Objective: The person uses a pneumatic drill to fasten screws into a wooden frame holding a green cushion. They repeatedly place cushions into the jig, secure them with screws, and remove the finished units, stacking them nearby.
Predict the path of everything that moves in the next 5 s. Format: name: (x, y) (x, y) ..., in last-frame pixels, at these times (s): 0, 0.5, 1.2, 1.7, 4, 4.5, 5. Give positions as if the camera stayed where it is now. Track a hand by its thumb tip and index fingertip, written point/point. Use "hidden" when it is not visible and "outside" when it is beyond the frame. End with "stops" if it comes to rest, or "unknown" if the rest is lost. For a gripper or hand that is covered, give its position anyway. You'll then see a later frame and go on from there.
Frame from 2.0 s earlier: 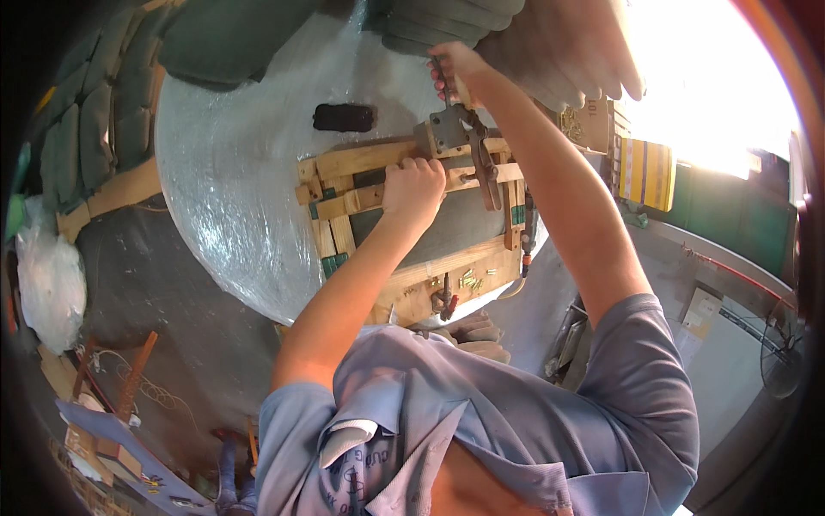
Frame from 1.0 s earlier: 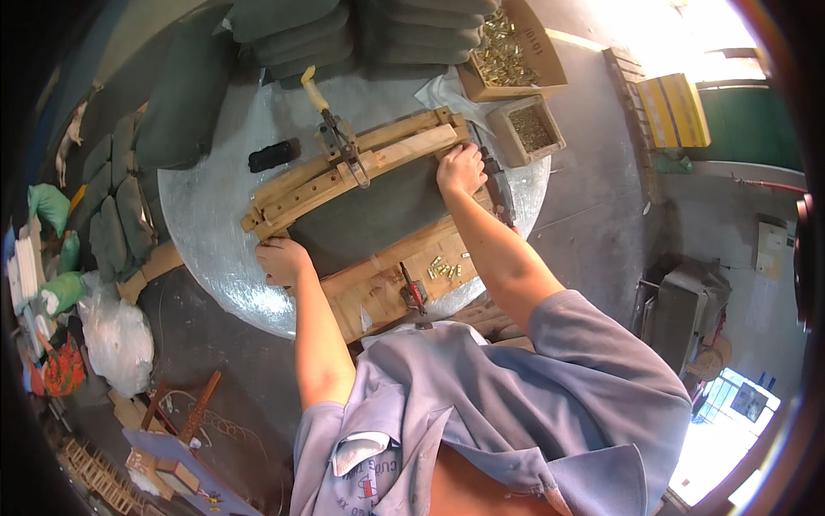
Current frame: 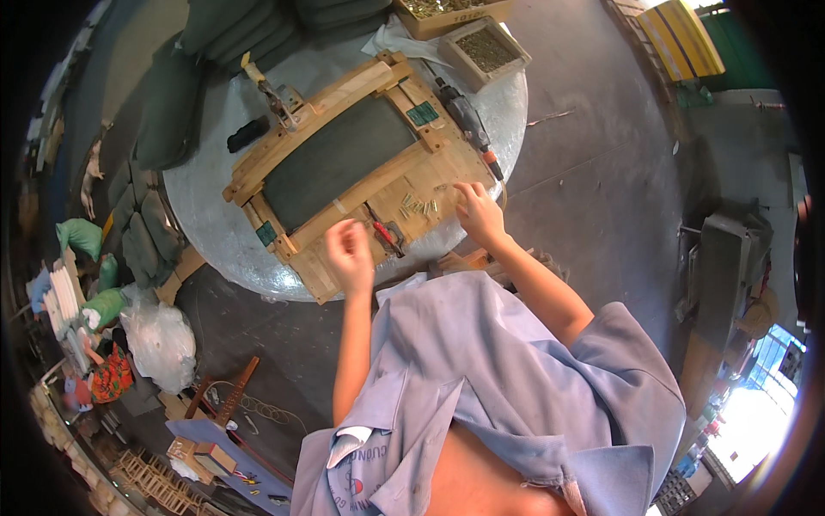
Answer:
pneumatic drill with orange collar: (465, 120) (465, 120) (465, 120) (465, 120) (495, 226) (473, 230) (435, 255)
small brass bracket: hidden (441, 183) (409, 110) (395, 97) hidden hidden hidden
small brass bracket: hidden hidden (329, 192) (278, 206) hidden hidden hidden
left hand: (355, 226)/(350, 223) (434, 209)/(430, 194) (327, 190)/(329, 190) (283, 207)/(275, 203) (466, 184)/(477, 199) (409, 199)/(441, 205) (350, 283)/(356, 295)
right hand: (458, 206)/(457, 187) (447, 185)/(450, 181) (411, 114)/(417, 113) (396, 98)/(402, 94) (505, 246)/(504, 208) (467, 247)/(466, 215) (403, 263)/(416, 230)

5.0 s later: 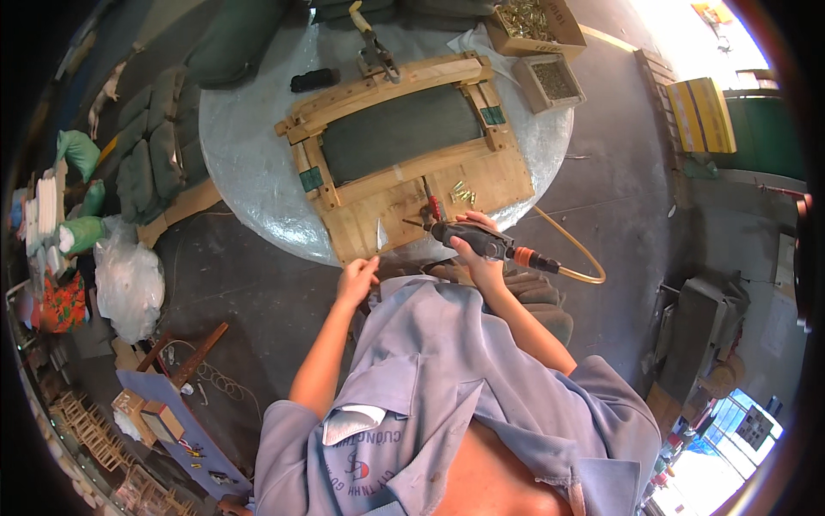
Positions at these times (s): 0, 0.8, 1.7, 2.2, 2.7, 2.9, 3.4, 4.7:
pneumatic drill with orange collar: (482, 241) (472, 237) (480, 202) (518, 186) (537, 175) (529, 183) (498, 185) (551, 176)
left hand: (379, 255)/(378, 270) (363, 214)/(373, 224) (379, 210)/(372, 209) (365, 189)/(368, 185) (393, 166)/(393, 160) (357, 203)/(363, 201) (367, 212)/(374, 210) (434, 146)/(436, 149)
right hand: (453, 241)/(470, 214) (437, 235)/(456, 210) (459, 204)/(464, 173) (510, 177)/(512, 149) (539, 163)/(538, 138) (520, 179)/(524, 150) (488, 186)/(488, 160) (553, 158)/(553, 135)

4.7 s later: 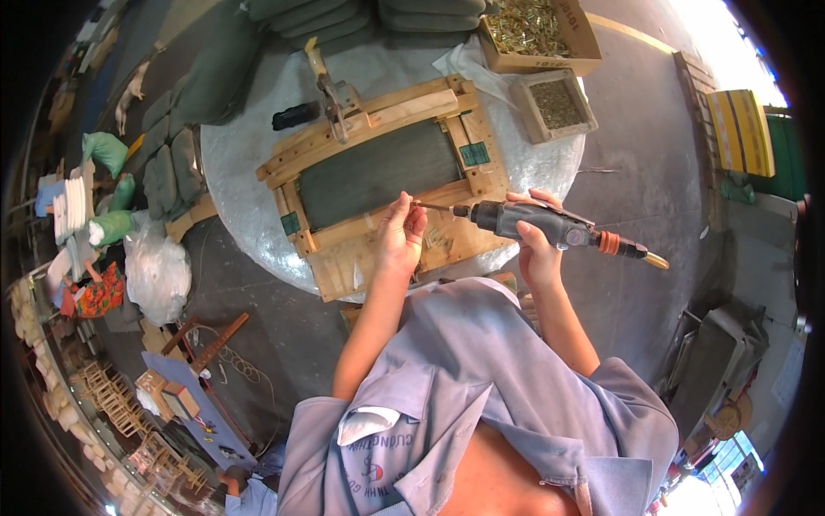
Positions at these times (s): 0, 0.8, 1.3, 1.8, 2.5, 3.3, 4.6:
pneumatic drill with orange collar: (539, 224) (526, 142) (517, 138) (500, 123) (485, 105) (529, 245) (547, 237)
left hand: (400, 197)/(403, 199) (436, 162)/(447, 135) (439, 163)/(448, 138) (440, 167)/(446, 135) (447, 162)/(444, 136) (411, 165)/(435, 162) (412, 190)/(422, 189)
right hand: (521, 224)/(533, 188) (493, 142)/(511, 113) (483, 138)/(498, 109) (466, 129)/(475, 98) (449, 114)/(459, 92) (491, 245)/(513, 210) (511, 233)/(536, 203)

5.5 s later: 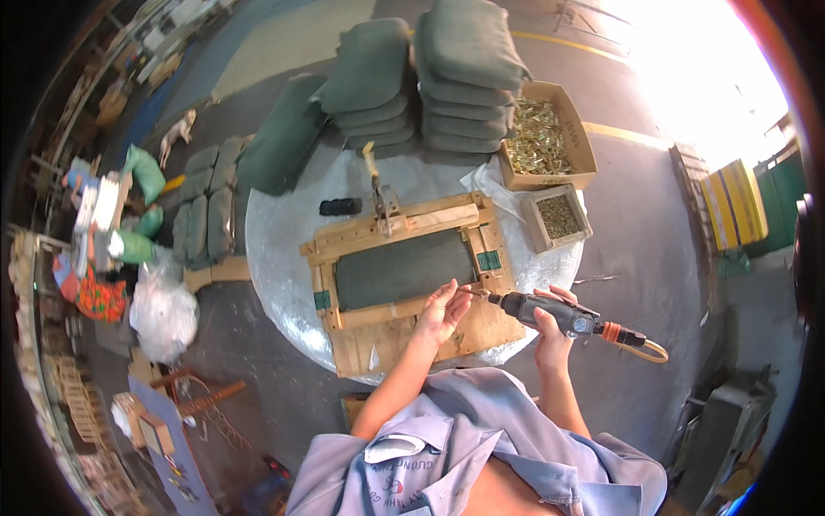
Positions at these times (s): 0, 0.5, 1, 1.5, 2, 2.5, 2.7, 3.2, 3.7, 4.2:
pneumatic drill with orange collar: (554, 313) (528, 245) (519, 231) (514, 222) (511, 217) (460, 324) (442, 327) (420, 317) (415, 307) (410, 293)
left hand: (450, 281)/(456, 285) (437, 264)/(437, 280) (438, 266)/(438, 282) (439, 266)/(438, 283) (409, 258)/(427, 264) (354, 278)/(384, 271) (352, 280)/(379, 277) (357, 290)/(365, 288) (348, 291)/(353, 289) (343, 290)/(348, 290)
right hand: (537, 312)/(553, 285) (500, 245)/(514, 220) (490, 234)/(502, 210) (487, 226)/(494, 205) (485, 226)/(494, 204) (428, 324)/(449, 289) (410, 325)/(432, 291) (392, 312)/(421, 281) (393, 303)/(417, 274) (391, 289)/(412, 263)

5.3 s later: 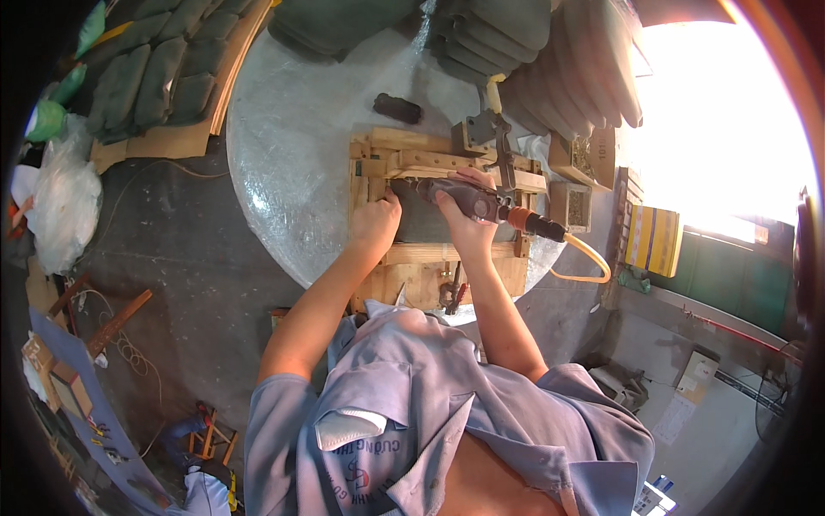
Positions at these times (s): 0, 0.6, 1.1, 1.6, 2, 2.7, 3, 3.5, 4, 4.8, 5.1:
pneumatic drill with orange collar: (470, 201) (464, 198) (463, 180) (516, 299) (517, 313) (521, 314) (523, 300) (506, 255) (466, 203) (416, 163) (497, 216)
left hand: (384, 215)/(386, 190) (383, 217)/(385, 195) (342, 199)/(358, 195) (344, 199)/(393, 189) (385, 224)/(402, 219) (390, 225)/(397, 233) (393, 227)/(396, 236) (364, 196)/(341, 187) (384, 202)/(347, 187) stops
right hand: (439, 196)/(460, 172) (427, 193)/(448, 170) (429, 184)/(443, 164) (486, 290)/(512, 257) (488, 300)/(514, 273) (494, 302)/(519, 276) (499, 291)/(518, 262) (475, 248)/(495, 220) (434, 200)/(452, 174) (392, 186)/(402, 159) (463, 215)/(475, 192)

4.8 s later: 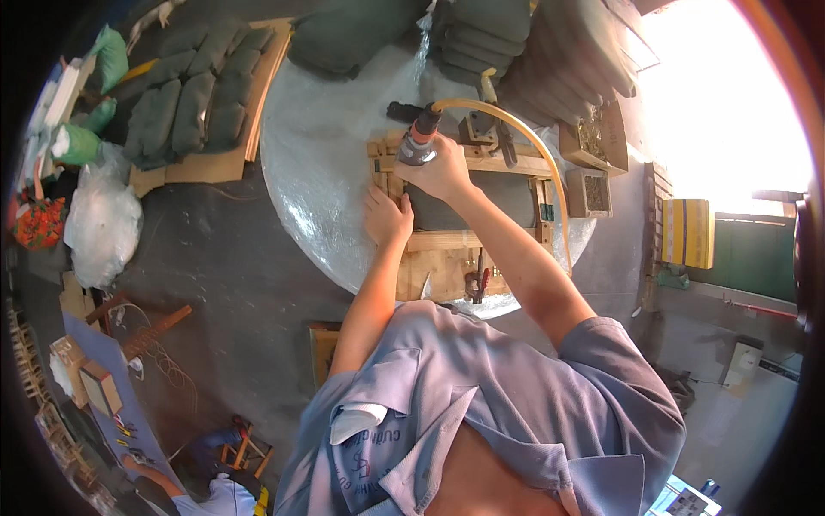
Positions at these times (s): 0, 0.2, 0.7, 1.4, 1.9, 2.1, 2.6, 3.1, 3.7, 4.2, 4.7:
pneumatic drill with orange collar: (418, 143) (498, 183) (563, 250) (559, 205) stops
curved wooden jig bar: (474, 160) (474, 160) (474, 160) (474, 160) (474, 160) (474, 160) (473, 160) (462, 206) (323, 176) stops
green cushion: (458, 213) (458, 213) (458, 213) (458, 213) (458, 213) (458, 213) (458, 213) (458, 213) (458, 213) (461, 190) (484, 198)
yellow-handled toggle clamp: (496, 121) (496, 121) (496, 121) (496, 121) (510, 101) (511, 114) stops
red-handled toggle clamp: (480, 281) (480, 281) (480, 281) (480, 281) (480, 281) (480, 281) (487, 276) (510, 298) (510, 298) hidden hidden
left hand: (402, 197)/(368, 187) (401, 193)/(367, 183) (391, 192)/(356, 184) (387, 196)/(354, 190) (393, 194)/(359, 189) (396, 193)/(358, 188) (460, 174)/(454, 142) (420, 229)/(405, 202) (336, 202)/(312, 209) (331, 197)/(312, 209) (327, 209)/(301, 196)
right hand: (400, 167)/(407, 144) (468, 186)/(477, 166) (580, 252)/(570, 246) (527, 99)/(508, 95) (522, 116)/(512, 119) (476, 229)/(473, 234) (479, 278)/(473, 288) (478, 243)/(481, 240) (462, 249)/(468, 239) (493, 198)/(480, 220) (516, 201)/(516, 207)

